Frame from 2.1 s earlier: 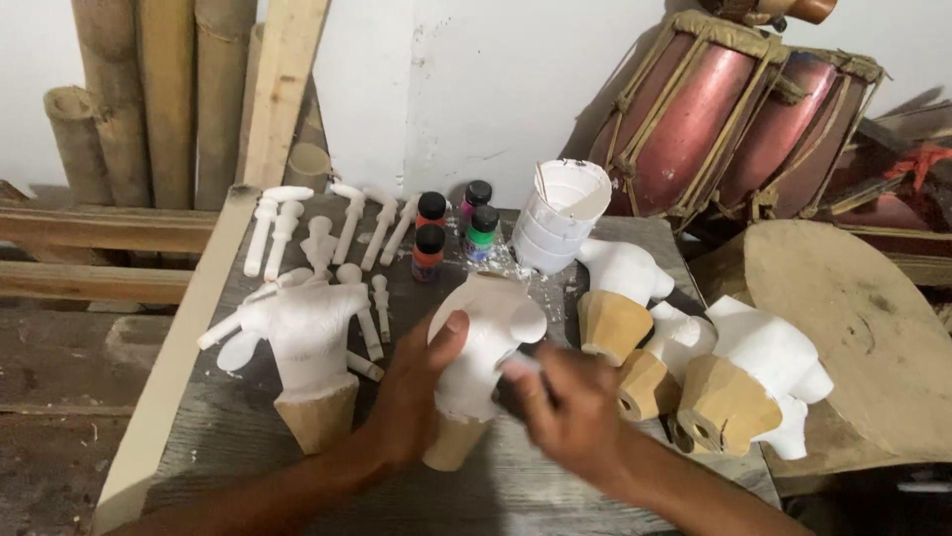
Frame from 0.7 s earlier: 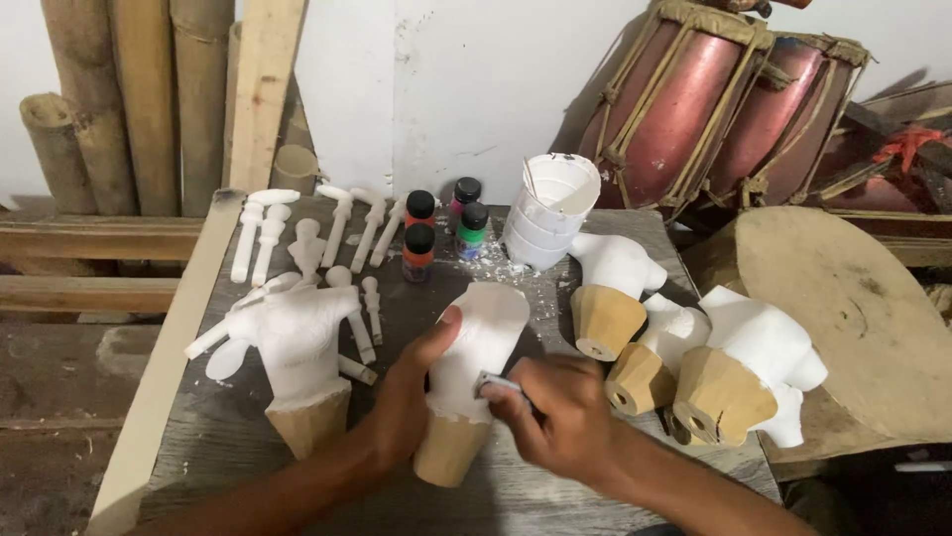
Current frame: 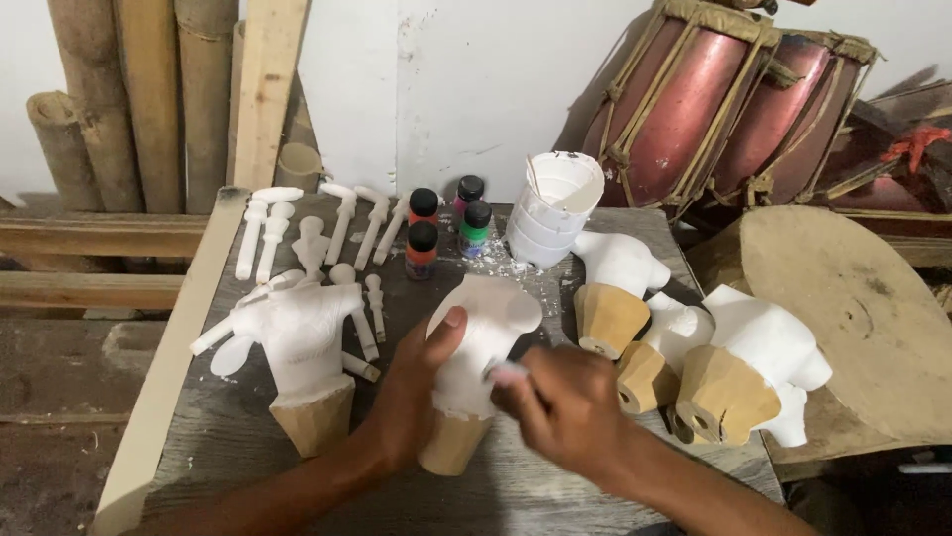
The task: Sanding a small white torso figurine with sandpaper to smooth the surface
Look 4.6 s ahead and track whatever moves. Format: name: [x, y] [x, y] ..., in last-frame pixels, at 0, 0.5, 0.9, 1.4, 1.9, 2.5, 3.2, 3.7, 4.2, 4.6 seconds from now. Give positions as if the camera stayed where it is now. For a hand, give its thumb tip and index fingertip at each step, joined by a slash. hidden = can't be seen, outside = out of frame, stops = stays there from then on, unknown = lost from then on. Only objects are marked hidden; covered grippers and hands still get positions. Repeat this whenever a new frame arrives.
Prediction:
small folded gray sandpaper: [506, 372] [500, 383] [491, 391] [514, 364] [504, 379] [491, 387] [494, 390] [504, 385] [507, 375] [490, 401]
left hand: [456, 315]/[498, 315] [465, 323]/[488, 304] [474, 327]/[495, 316] [468, 318]/[488, 295] [467, 321]/[484, 303] [473, 324]/[488, 306] [461, 320]/[482, 301] [465, 323]/[489, 311] [464, 319]/[486, 304] [470, 328]/[494, 315]
right hand: [500, 375]/[517, 394] [505, 384]/[488, 393] [490, 394]/[515, 417] [518, 368]/[504, 377] [499, 379]/[499, 390] [487, 389]/[519, 409] [491, 394]/[508, 411] [511, 388]/[494, 399] [508, 379]/[503, 389] [487, 404]/[517, 425]

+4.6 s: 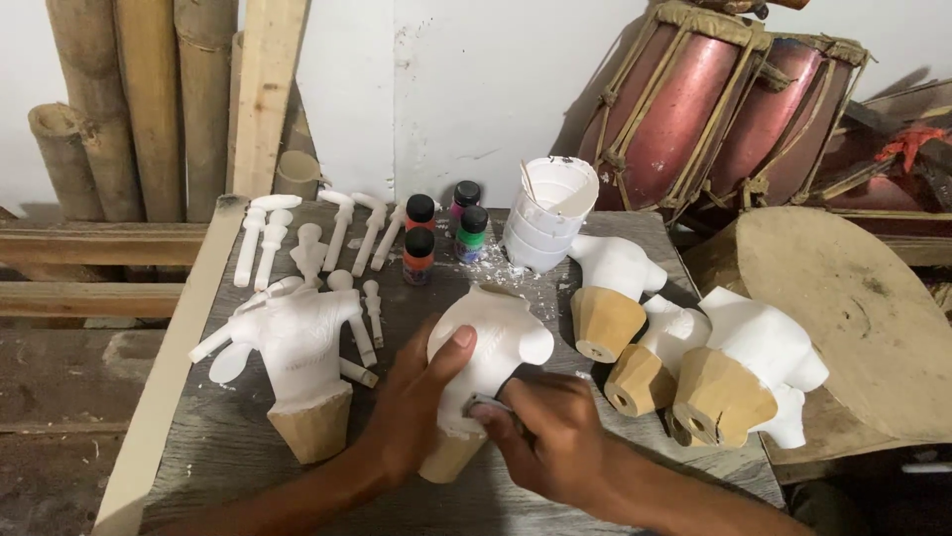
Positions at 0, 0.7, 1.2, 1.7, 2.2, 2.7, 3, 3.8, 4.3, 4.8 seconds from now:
small folded gray sandpaper: [486, 404] [506, 372] [482, 394] [484, 395] [487, 401] [489, 393] [490, 389] [487, 402] [527, 345] [527, 350]
left hand: [466, 332]/[491, 319] [461, 326]/[495, 324] [462, 322]/[484, 310] [459, 320]/[484, 339] [460, 327]/[489, 329] [461, 322]/[491, 305] [454, 325]/[489, 315] [457, 334]/[484, 318] [499, 357]/[506, 346] [485, 344]/[506, 323]
right hand: [483, 407]/[513, 428] [502, 372]/[510, 393] [486, 396]/[502, 416] [486, 395]/[496, 414] [491, 404]/[480, 413] [496, 394]/[501, 411] [493, 398]/[485, 407] [483, 407]/[508, 427] [528, 349]/[556, 381] [523, 357]/[542, 383]

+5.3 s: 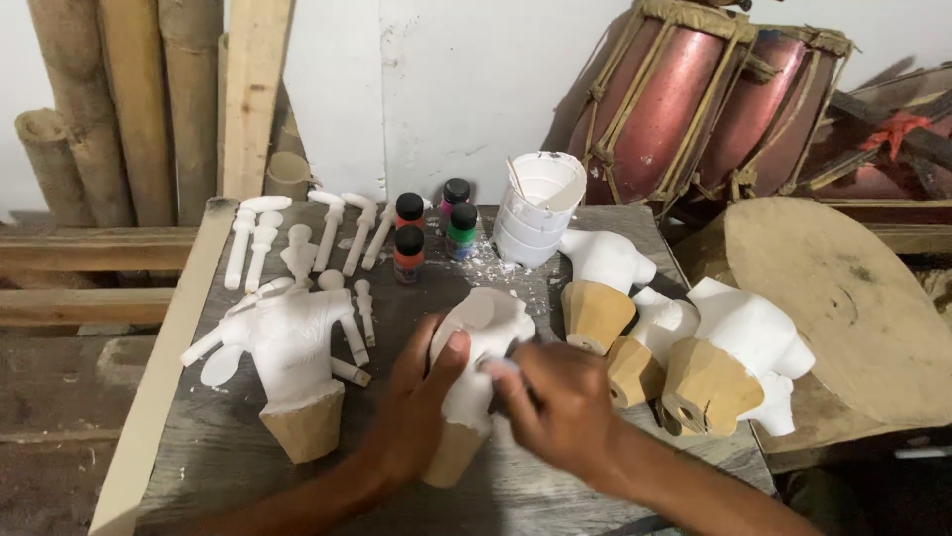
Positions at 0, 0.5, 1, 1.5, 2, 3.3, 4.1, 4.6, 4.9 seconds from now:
white torso figurine with wooden base: [470, 381] [464, 379] [464, 372] [461, 367] stops
small folded gray sandpaper: [497, 365] [478, 385] [503, 344] [486, 369] [489, 360] [487, 369] [482, 381] [489, 372] [476, 384]
left hand: [460, 333]/[482, 327] [450, 329]/[480, 315] [447, 321]/[479, 312] [439, 317]/[474, 320] [435, 315]/[473, 315] [421, 307]/[467, 319] [433, 316]/[468, 317] [429, 311]/[472, 300] [432, 315]/[468, 317]
right hand: [499, 368]/[516, 398] [472, 392]/[505, 413] [496, 347]/[522, 374] [479, 371]/[511, 404] [480, 367]/[495, 393] [485, 376]/[491, 392] [478, 388]/[514, 415] [490, 378]/[511, 399] [475, 388]/[506, 416]

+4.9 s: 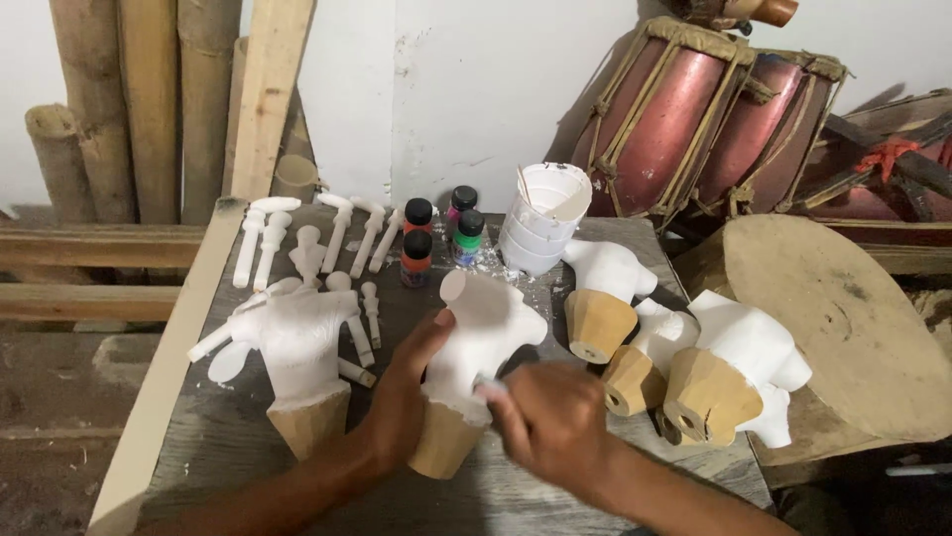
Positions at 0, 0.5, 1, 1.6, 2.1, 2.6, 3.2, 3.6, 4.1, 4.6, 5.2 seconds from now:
white torso figurine with wooden base: [467, 369] [468, 367] [468, 367] [470, 371] [471, 370] [470, 370] [473, 371] [473, 367] [477, 376] [482, 383] [476, 374]
small folded gray sandpaper: [488, 386] [500, 368] [529, 326] [494, 387] [533, 333] [508, 377] [538, 334] [543, 318] [525, 358] [512, 384] [527, 353]
left hand: [445, 317]/[479, 321] [443, 310]/[492, 314] [446, 313]/[491, 305] [452, 321]/[489, 316] [451, 314]/[497, 306] [445, 320]/[491, 307] [448, 317]/[502, 310] [451, 312]/[498, 314] [459, 325]/[499, 310] [475, 333]/[519, 319] [461, 321]/[504, 318]
right hand: [487, 389]/[515, 418] [499, 374]/[524, 400] [528, 335]/[563, 369] [496, 393]/[510, 410] [532, 341]/[567, 377] [519, 375]/[507, 385] [533, 338]/[552, 364] [542, 328]/[571, 364] [527, 360]/[542, 393] [512, 389]/[533, 416] [526, 354]/[545, 386]

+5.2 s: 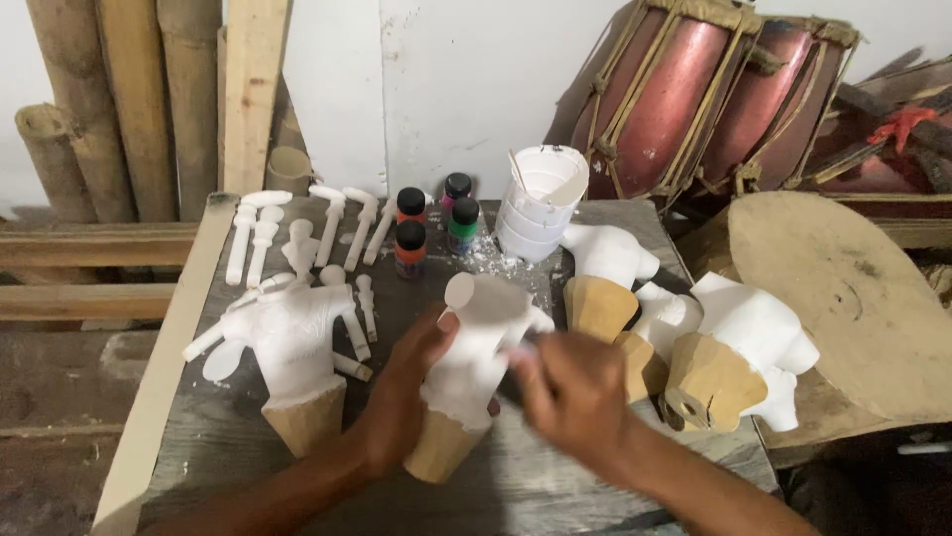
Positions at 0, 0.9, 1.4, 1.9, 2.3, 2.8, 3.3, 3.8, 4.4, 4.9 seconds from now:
small folded gray sandpaper: [519, 350] [489, 388] [532, 341] [513, 370] [492, 389] [501, 383] [536, 328] [492, 383] [560, 301] [563, 308]
left hand: [449, 320]/[495, 315] [461, 331]/[491, 322] [461, 336]/[491, 314] [462, 336]/[491, 315] [462, 334]/[486, 316] [462, 337]/[484, 311] [462, 327]/[489, 305] [451, 324]/[494, 305] [472, 354]/[475, 292] [480, 349]/[459, 347]
right hand: [517, 351]/[538, 383] [500, 389]/[523, 417] [523, 345]/[563, 382] [509, 374]/[543, 405] [489, 396]/[514, 419] [495, 385]/[522, 405] [537, 336]/[569, 369] [502, 385]/[515, 411] [564, 303]/[569, 331] [559, 321]/[556, 324]

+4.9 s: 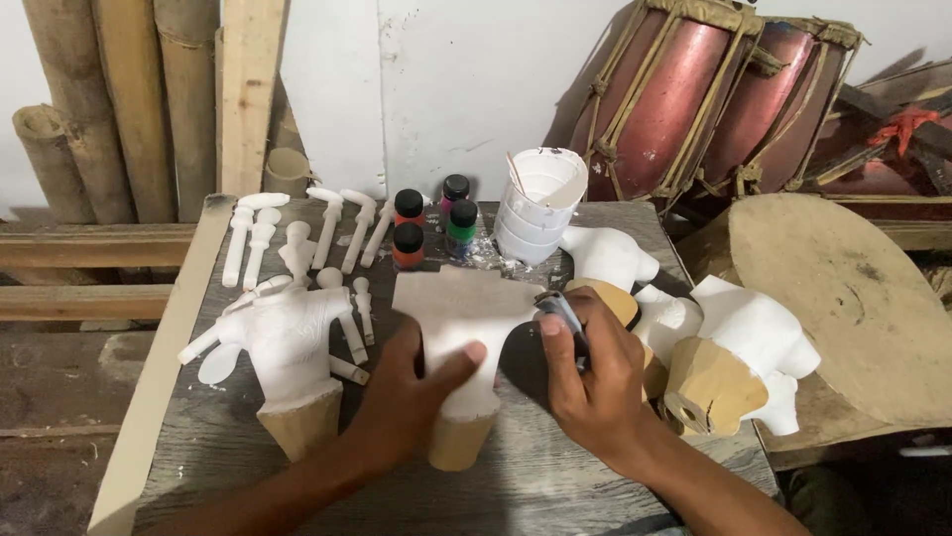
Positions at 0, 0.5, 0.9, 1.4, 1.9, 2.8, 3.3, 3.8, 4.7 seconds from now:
white torso figurine with wooden base: [464, 359] [454, 335] [454, 345] [460, 349] stops
small folded gray sandpaper: [559, 310] [558, 320] [593, 349] [544, 330] [530, 311] [527, 318] [518, 337] [516, 342] [511, 369]
left hand: [476, 350]/[454, 348] [482, 348]/[426, 384] [484, 364]/[451, 293] [496, 366]/[467, 307] [496, 366]/[467, 301] [499, 367]/[467, 300] [496, 375]/[465, 301] stops
right hand: [555, 323]/[552, 325] [566, 328]/[544, 307] [570, 339]/[561, 325] [537, 334]/[557, 325] [535, 316]/[536, 320] [527, 332]/[512, 355] [515, 345]/[507, 381] [517, 355]/[507, 382] [500, 371]/[514, 411]

